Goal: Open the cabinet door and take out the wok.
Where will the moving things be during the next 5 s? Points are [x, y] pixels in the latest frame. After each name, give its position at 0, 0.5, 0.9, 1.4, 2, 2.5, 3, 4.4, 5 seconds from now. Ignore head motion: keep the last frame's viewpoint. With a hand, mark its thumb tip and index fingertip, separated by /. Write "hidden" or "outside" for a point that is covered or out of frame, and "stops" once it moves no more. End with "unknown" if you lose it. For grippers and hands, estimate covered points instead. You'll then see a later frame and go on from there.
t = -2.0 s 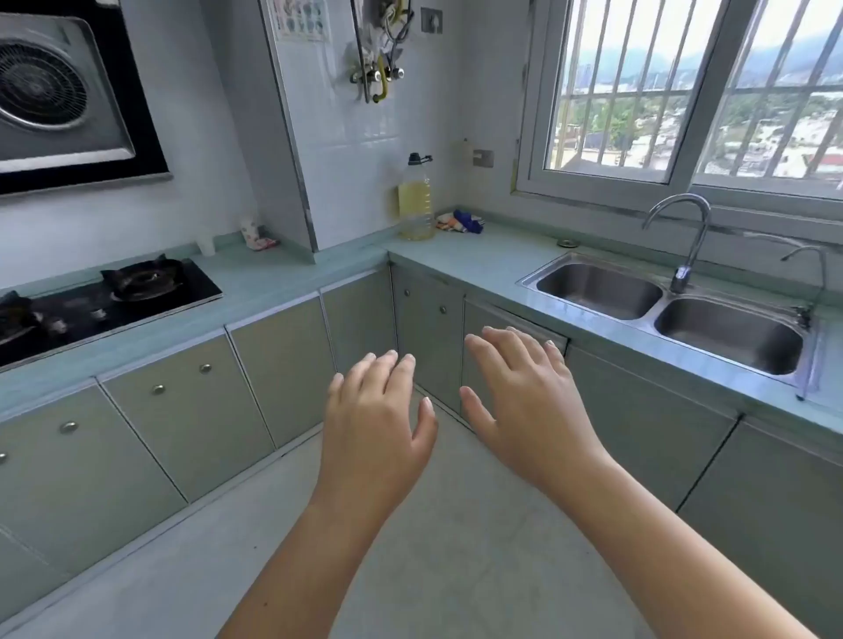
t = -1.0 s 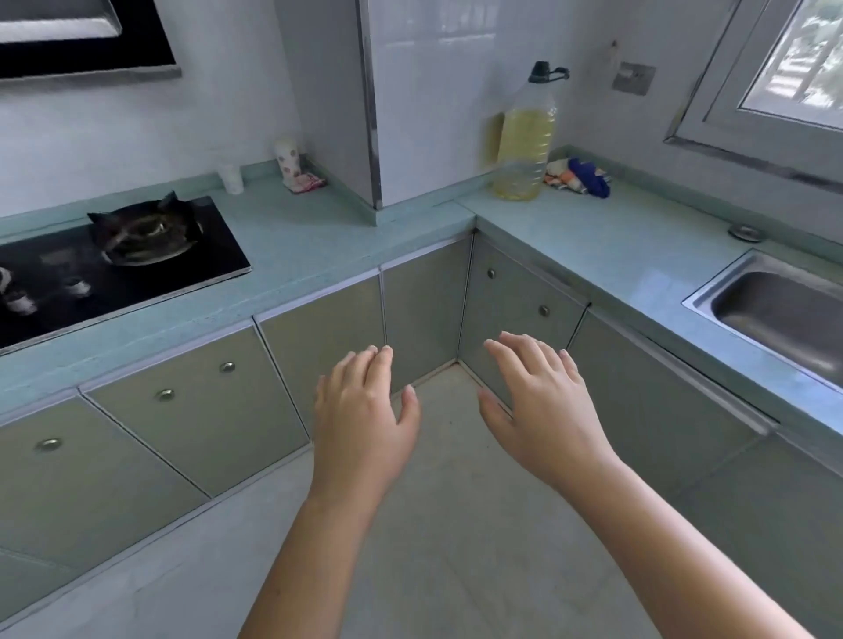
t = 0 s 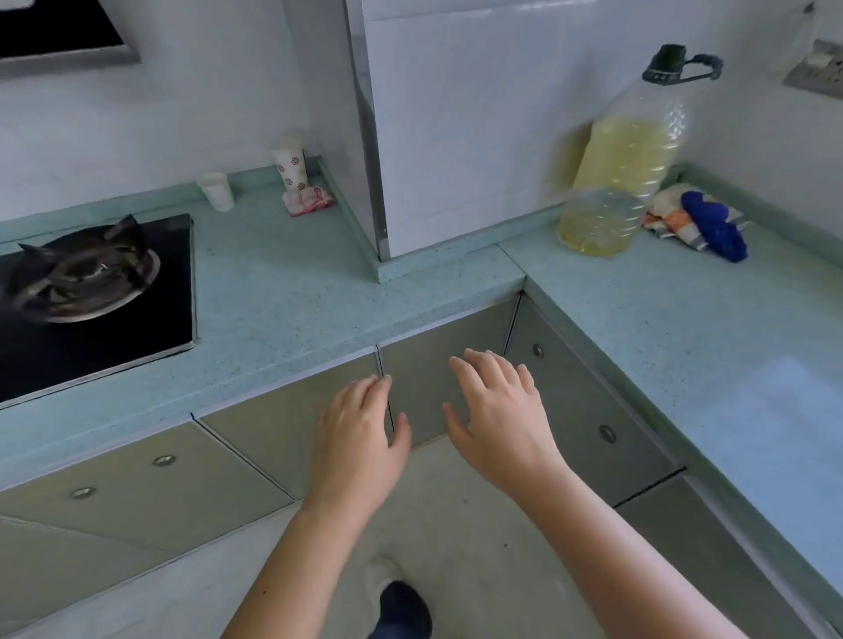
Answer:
olive-green cabinet door: [287, 428] [287, 428] [287, 428] [287, 428] [280, 433] [297, 432] [323, 444] [302, 507] [253, 519]
left hand: [400, 419]/[386, 396] [331, 331]/[319, 314] [288, 348]/[276, 331] [303, 374]/[288, 370] [298, 360]/[285, 366] [305, 372]/[287, 370] [310, 395]/[288, 395] [262, 479]/[244, 468] [220, 513]/[186, 508]
right hand: [450, 413]/[460, 374] [361, 311]/[364, 286] [300, 324]/[300, 310] [305, 360]/[295, 340] [303, 355]/[297, 342] [303, 355]/[298, 345] [306, 358]/[300, 348] [292, 381]/[292, 364] [289, 384]/[292, 365]

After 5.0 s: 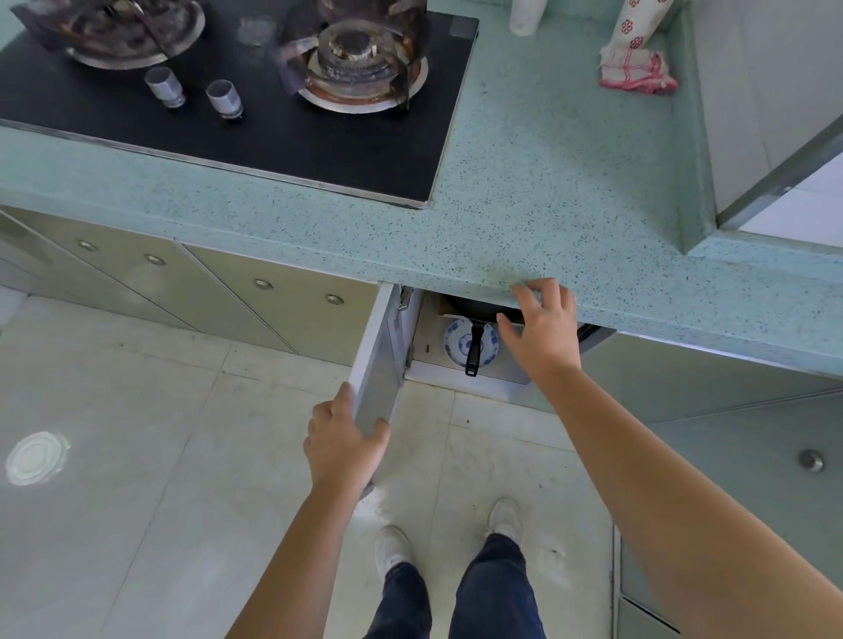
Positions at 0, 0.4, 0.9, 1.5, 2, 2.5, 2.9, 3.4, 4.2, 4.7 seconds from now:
olive-green cabinet door: [373, 389] [353, 399] [375, 366] stops
black wok with long handle: [477, 314] [477, 314] [477, 314] [477, 314] [477, 314] [483, 349] [483, 350] [480, 348] [486, 352] [487, 357]
left hand: [379, 416]/[349, 383] [370, 414]/[330, 377] [448, 386]/[419, 358] [452, 361]/[433, 348] [471, 350]/[465, 346] [483, 357]/[479, 349] [484, 361]/[485, 354] [485, 359]/[486, 355] [482, 365]/[485, 364] [481, 370]/[483, 370]
right hand: [504, 318]/[519, 297] [507, 322]/[521, 295] [510, 347]/[516, 320] [477, 358]/[482, 345] [475, 335]/[480, 345] [467, 337]/[469, 344] [465, 336]/[466, 344] [465, 333]/[468, 342] [469, 340]/[471, 347] [468, 344]/[470, 351]

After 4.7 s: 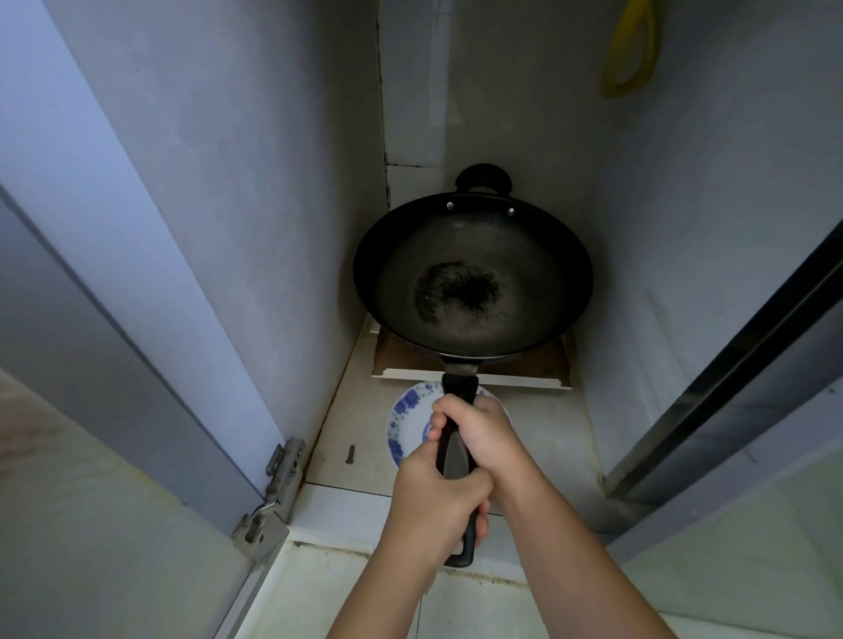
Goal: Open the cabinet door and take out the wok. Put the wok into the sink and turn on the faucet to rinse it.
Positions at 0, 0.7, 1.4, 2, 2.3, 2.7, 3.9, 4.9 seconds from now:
black wok with long handle: [473, 277] [417, 62] hidden hidden hidden hidden hidden hidden
left hand: [475, 483]/[482, 478] outside unknown
right hand: [430, 408]/[436, 422] [384, 468]/[377, 505] unknown

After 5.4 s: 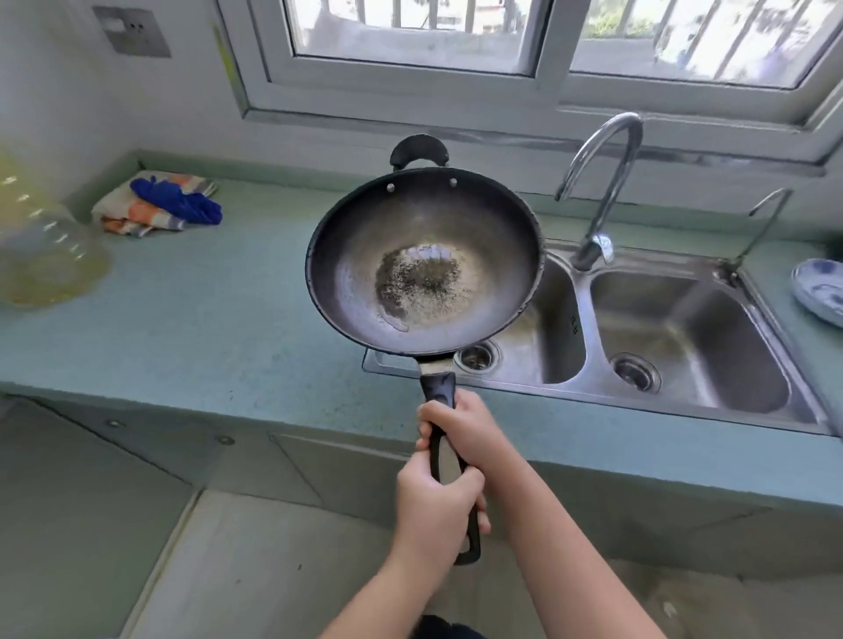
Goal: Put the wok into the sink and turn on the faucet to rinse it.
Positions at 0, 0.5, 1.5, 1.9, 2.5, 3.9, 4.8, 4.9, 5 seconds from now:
black wok with long handle: [425, 262] [488, 278] [504, 289] [504, 290] [499, 289] [501, 298] stops
left hand: [468, 478]/[471, 464] [510, 432]/[514, 426] [524, 418]/[521, 413] [524, 421]/[522, 418] [514, 417]/[503, 413] [589, 329]/[579, 332] [592, 337]/[583, 327] stops
right hand: [420, 415]/[426, 428] [471, 386]/[480, 389] [484, 377]/[489, 381] [485, 373]/[489, 381] [499, 390]/[507, 391] [599, 278]/[604, 251] [606, 268]/[600, 247] stops

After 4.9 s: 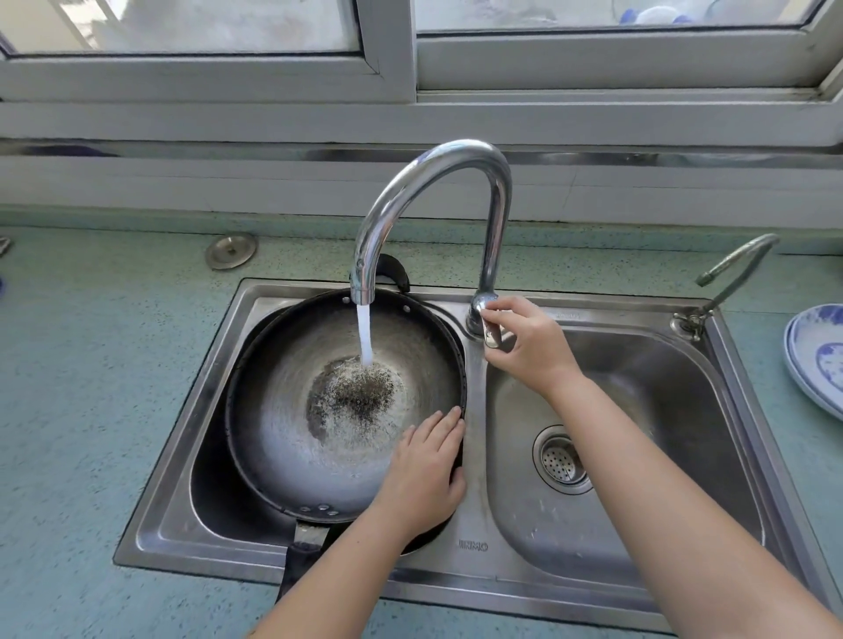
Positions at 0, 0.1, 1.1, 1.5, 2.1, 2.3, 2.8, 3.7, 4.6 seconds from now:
black wok with long handle: [346, 406] [346, 406] [346, 406] [335, 408] [332, 404] [338, 398] [325, 402] [320, 387] [331, 404]
chrome faucet lever: [490, 324] [490, 326] [469, 339] stops
left hand: [458, 480]/[461, 445] [457, 481]/[460, 445] [285, 589]/[281, 539] outside outside outside outside outside/[255, 633] outside/[269, 638]
right hand: [490, 347]/[482, 319] [488, 349]/[483, 315] [345, 572]/[365, 527] [280, 635]/[293, 605] [267, 603]/[253, 617] [261, 598]/[253, 603] [253, 592]/[238, 597] [254, 590]/[216, 599] [267, 597]/[237, 614]

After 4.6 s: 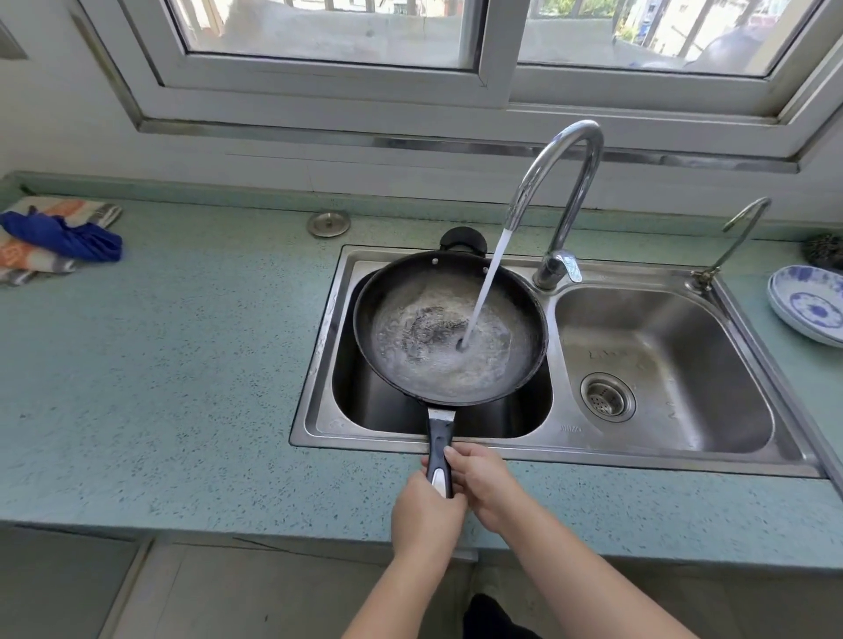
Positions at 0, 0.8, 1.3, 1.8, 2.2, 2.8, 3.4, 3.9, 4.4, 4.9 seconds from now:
black wok with long handle: [450, 328] [466, 309] [464, 312] [464, 301] [466, 304] [445, 307] [432, 306] [459, 301] stops
left hand: [460, 486]/[440, 483] [462, 493]/[463, 487] [452, 506]/[449, 499] [475, 509]/[453, 496] [464, 492]/[455, 492] [457, 474]/[460, 484] [478, 482]/[475, 491] [490, 473]/[484, 479] [487, 483]/[482, 480] [478, 486]/[478, 482]
right hand: [438, 450]/[425, 455] [449, 426]/[434, 431] [440, 437]/[428, 439] [433, 432]/[433, 435] [430, 438]/[433, 441] [439, 437]/[447, 440] [440, 436]/[469, 438] [451, 421]/[484, 427] [443, 419]/[475, 422] [441, 422]/[470, 422]

